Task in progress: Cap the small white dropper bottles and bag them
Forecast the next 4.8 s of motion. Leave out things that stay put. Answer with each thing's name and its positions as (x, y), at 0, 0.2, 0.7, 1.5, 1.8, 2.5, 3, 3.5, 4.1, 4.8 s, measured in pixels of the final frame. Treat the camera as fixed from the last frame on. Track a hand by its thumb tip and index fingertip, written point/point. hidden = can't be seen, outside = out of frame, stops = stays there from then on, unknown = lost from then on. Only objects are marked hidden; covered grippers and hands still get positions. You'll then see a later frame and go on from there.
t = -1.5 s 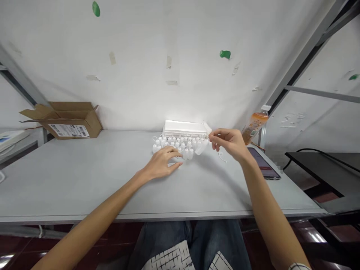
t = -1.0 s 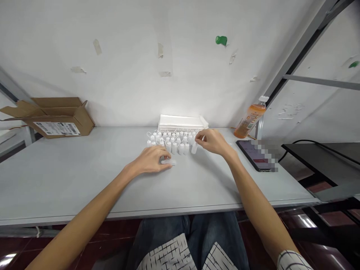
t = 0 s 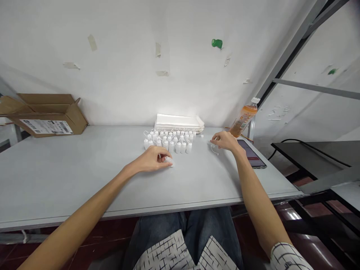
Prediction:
small white dropper bottle: (168, 160) (172, 161) (177, 158) (177, 156) (178, 157) (176, 160) (175, 154) (176, 154) (175, 151) (177, 155)
white dropper cap with thin tether: (214, 147) (214, 147) (207, 144) (183, 154) (182, 155) (183, 158) (181, 153) (181, 152) (182, 150) (183, 155)
left hand: (172, 164)/(170, 162) (176, 166)/(174, 164) (181, 161)/(172, 166) (182, 159)/(173, 165) (183, 160)/(174, 164) (182, 162)/(177, 163) (176, 153)/(179, 154) (176, 157)/(177, 157) (177, 154)/(180, 147) (175, 157)/(183, 152)
right hand: (212, 141)/(213, 143) (213, 145)/(213, 146) (204, 142)/(204, 143) (184, 151)/(180, 153) (184, 154)/(178, 155) (181, 161)/(177, 158) (182, 153)/(179, 151) (180, 153)/(178, 151) (181, 153)/(180, 149) (182, 154)/(184, 152)

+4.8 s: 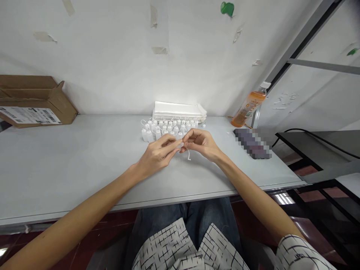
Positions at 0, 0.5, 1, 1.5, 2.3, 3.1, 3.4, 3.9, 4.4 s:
small white dropper bottle: (178, 146) (175, 142) (177, 144) (175, 147) (172, 149) (171, 145) (172, 147) (172, 148) (174, 150)
white dropper cap with thin tether: (184, 146) (182, 142) (183, 145) (180, 147) (175, 148) (175, 143) (175, 146) (175, 147) (177, 149)
small white tip cap: (204, 126) (204, 126) (204, 126) (204, 126) (204, 126) (179, 142) (178, 145) (178, 147) hidden
left hand: (176, 148)/(185, 142) (178, 146)/(181, 141) (173, 147)/(181, 141) (178, 151)/(176, 147) (181, 150)/(173, 154) (177, 147)/(172, 152) (177, 149)/(175, 152) (177, 150)/(178, 150) (177, 151)/(174, 155)
right hand: (184, 145)/(186, 143) (184, 144)/(178, 141) (183, 146)/(181, 144) (180, 147)/(179, 148) (204, 127)/(204, 127) (178, 145)/(177, 143) (177, 147)/(173, 146) (176, 149)/(172, 147) (175, 142)/(183, 152)

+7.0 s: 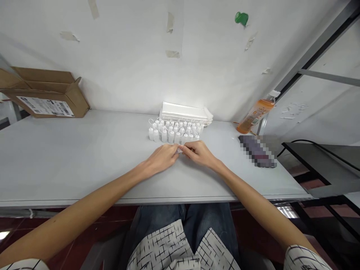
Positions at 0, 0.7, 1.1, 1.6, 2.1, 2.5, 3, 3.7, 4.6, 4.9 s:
small white dropper bottle: hidden hidden hidden hidden (176, 149) (176, 150) (177, 150) (174, 144) (178, 142) (180, 143)
white dropper cap with thin tether: hidden hidden hidden hidden (180, 147) (180, 149) (181, 148) (179, 145) (184, 139) (186, 140)
left hand: (176, 153)/(174, 156) (176, 151)/(174, 155) (177, 155)/(174, 159) (180, 154)/(178, 159) (175, 151)/(174, 156) (177, 153)/(175, 157) (187, 153)/(183, 157) (185, 138)/(175, 144) (181, 133)/(181, 141) (187, 143)/(184, 152)
right hand: (180, 146)/(187, 158) (180, 146)/(187, 155) (181, 148)/(187, 157) (180, 150)/(183, 154) (180, 151)/(182, 150) (180, 152)/(182, 153) (183, 145)/(183, 152) (178, 149)/(180, 149) (189, 140)/(189, 139) (192, 139)/(189, 139)

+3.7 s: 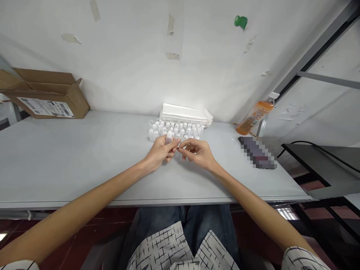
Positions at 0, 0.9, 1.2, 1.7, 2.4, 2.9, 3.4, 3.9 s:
small white dropper bottle: (174, 145) (178, 143) (180, 144) (180, 145) (181, 146) (181, 148) (182, 143) (196, 135)
white dropper cap with thin tether: (179, 146) (184, 140) (186, 141) (186, 143) (186, 144) (185, 146) (186, 141) hidden
left hand: (185, 139)/(175, 145) (181, 134)/(181, 142) (187, 144)/(184, 153) (186, 144)/(185, 153) (187, 146)/(184, 154) (188, 147)/(187, 155) (188, 143)/(186, 153) (186, 146)/(187, 139)
right hand: (178, 150)/(180, 149) (189, 141)/(189, 140) (192, 140)/(189, 140) (191, 141)/(187, 141) (191, 142)/(188, 142) (189, 145)/(186, 145) (191, 142)/(188, 141) (211, 127)/(210, 127)

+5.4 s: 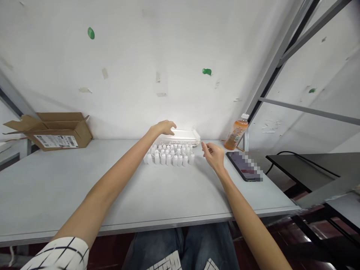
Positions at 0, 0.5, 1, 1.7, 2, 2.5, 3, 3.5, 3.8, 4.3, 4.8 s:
small white dropper bottle: (186, 160) (186, 160) (186, 160) (186, 160) (186, 160) hidden hidden hidden hidden (185, 160) (182, 172)
small white dropper bottle: (192, 159) (192, 159) (192, 159) (192, 159) (192, 159) (194, 158) (177, 172) (174, 174) hidden hidden hidden
flat white paper bag: (179, 134) (181, 134) (167, 123) (146, 183) (144, 183) (145, 179) (144, 180) (143, 182) stops
left hand: (173, 134)/(175, 128) (171, 135)/(174, 134) (155, 127)/(158, 129) (148, 194)/(140, 184) (163, 194)/(160, 172) (169, 190)/(167, 171) (169, 190)/(167, 172) (169, 186)/(168, 171) (169, 187)/(167, 172) stops
right hand: (202, 142)/(203, 152) (205, 142)/(204, 153) (203, 145)/(203, 155) (201, 151)/(200, 154) (194, 154)/(193, 150) (200, 152)/(199, 153) (183, 168)/(185, 171) (180, 175)/(182, 176) (168, 185)/(174, 189) (189, 153)/(189, 150) (188, 165)/(189, 167)

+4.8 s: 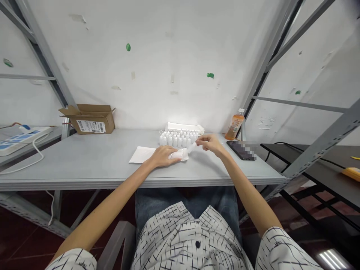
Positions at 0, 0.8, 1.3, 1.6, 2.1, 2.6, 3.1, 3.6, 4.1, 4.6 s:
small white dropper bottle: (192, 148) (178, 155) hidden hidden hidden hidden hidden hidden hidden hidden
small white dropper bottle: (188, 142) (188, 142) (188, 143) (193, 142) (183, 152) (180, 149) stops
flat white paper bag: (159, 155) (158, 156) (158, 155) (158, 155) (158, 156) (157, 156) (155, 156) (140, 124) (134, 129) (139, 133)
left hand: (181, 159)/(179, 152) (180, 159)/(177, 152) (180, 158)/(178, 152) (180, 158)/(178, 152) (180, 159)/(177, 152) (180, 158)/(177, 151) (171, 162)/(175, 149) (148, 116)/(143, 113) (144, 129)/(147, 124) (148, 137)/(148, 129)
right hand: (197, 142)/(197, 144) (185, 154)/(183, 154) (190, 137)/(189, 138) (198, 136)/(197, 139) (189, 152)/(189, 154) (181, 156)/(181, 158) (182, 154)/(186, 158) (189, 141)/(189, 149) (188, 143)/(189, 151) (202, 131)/(197, 126)

